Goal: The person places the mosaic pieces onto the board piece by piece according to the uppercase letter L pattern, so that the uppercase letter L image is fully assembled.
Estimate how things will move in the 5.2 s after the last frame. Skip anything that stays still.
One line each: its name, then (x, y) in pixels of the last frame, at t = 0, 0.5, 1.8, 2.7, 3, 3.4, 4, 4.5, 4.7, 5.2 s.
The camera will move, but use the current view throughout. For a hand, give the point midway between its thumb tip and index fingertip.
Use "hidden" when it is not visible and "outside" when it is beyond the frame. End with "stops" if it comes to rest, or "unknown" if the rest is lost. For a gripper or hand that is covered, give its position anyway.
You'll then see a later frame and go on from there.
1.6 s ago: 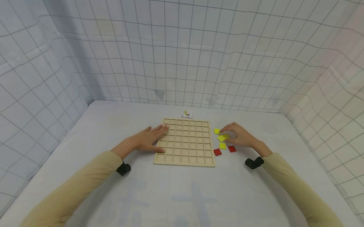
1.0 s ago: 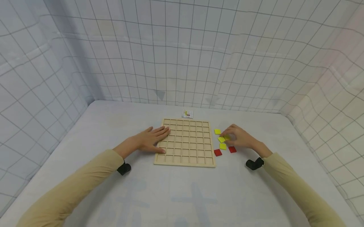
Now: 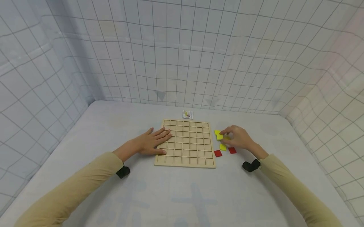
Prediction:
yellow square tile: (220, 137) (211, 131) (183, 126) (179, 127) stops
right hand: (214, 138) (206, 131) (178, 127) (175, 128) (174, 129) (178, 126) (195, 120) (208, 126) (211, 128) (213, 133)

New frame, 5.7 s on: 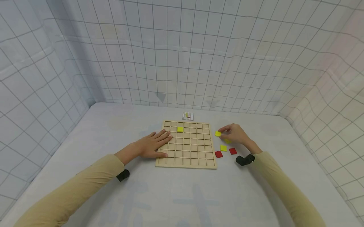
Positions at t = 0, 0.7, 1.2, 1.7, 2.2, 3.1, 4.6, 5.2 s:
yellow square tile: (218, 134) (205, 131) (188, 133) (180, 134) stops
right hand: (214, 134) (201, 132) (184, 133) (176, 134) (175, 135) (183, 131) (223, 140) (222, 142)

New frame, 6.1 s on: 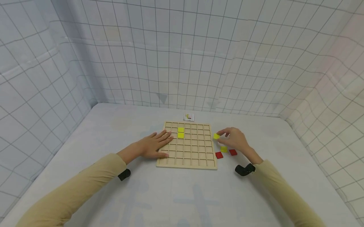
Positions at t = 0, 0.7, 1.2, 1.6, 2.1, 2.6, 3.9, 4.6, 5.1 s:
yellow square tile: (216, 136) (195, 137) (182, 139) stops
yellow square tile: (224, 149) (224, 149) (224, 149) (224, 149) (224, 149) (224, 149) (224, 149) (224, 149) (220, 143)
right hand: (212, 137) (189, 138) (178, 139) (175, 141) (176, 140) (189, 136) (221, 148) (220, 149) (216, 144)

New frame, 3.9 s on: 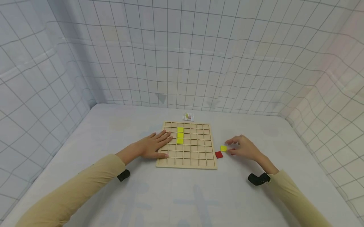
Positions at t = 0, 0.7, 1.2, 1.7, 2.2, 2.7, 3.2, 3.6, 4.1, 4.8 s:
yellow square tile: (224, 148) (223, 148) (220, 142) (206, 141) (190, 144) (180, 146) stops
right hand: (220, 148) (219, 149) (215, 143) (200, 141) (184, 144) (176, 147) (175, 147) (177, 145) (195, 142) (212, 151)

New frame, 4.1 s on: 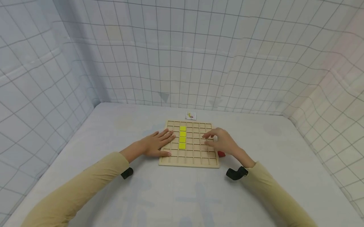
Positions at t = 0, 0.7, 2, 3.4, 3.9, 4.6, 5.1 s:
red square tile: (221, 154) (221, 154) (219, 147) (190, 145) stops
right hand: (198, 140) (214, 150) (213, 148) (184, 145) (184, 146) (186, 145) (202, 141)

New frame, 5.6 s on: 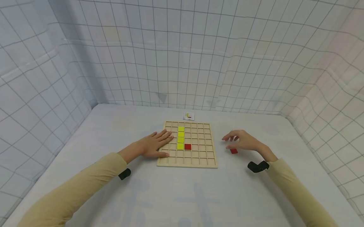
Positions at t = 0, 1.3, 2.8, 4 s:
red square tile: (233, 151) (233, 150) (220, 141) (196, 146)
right hand: (218, 144) (228, 151) (214, 142) (190, 147)

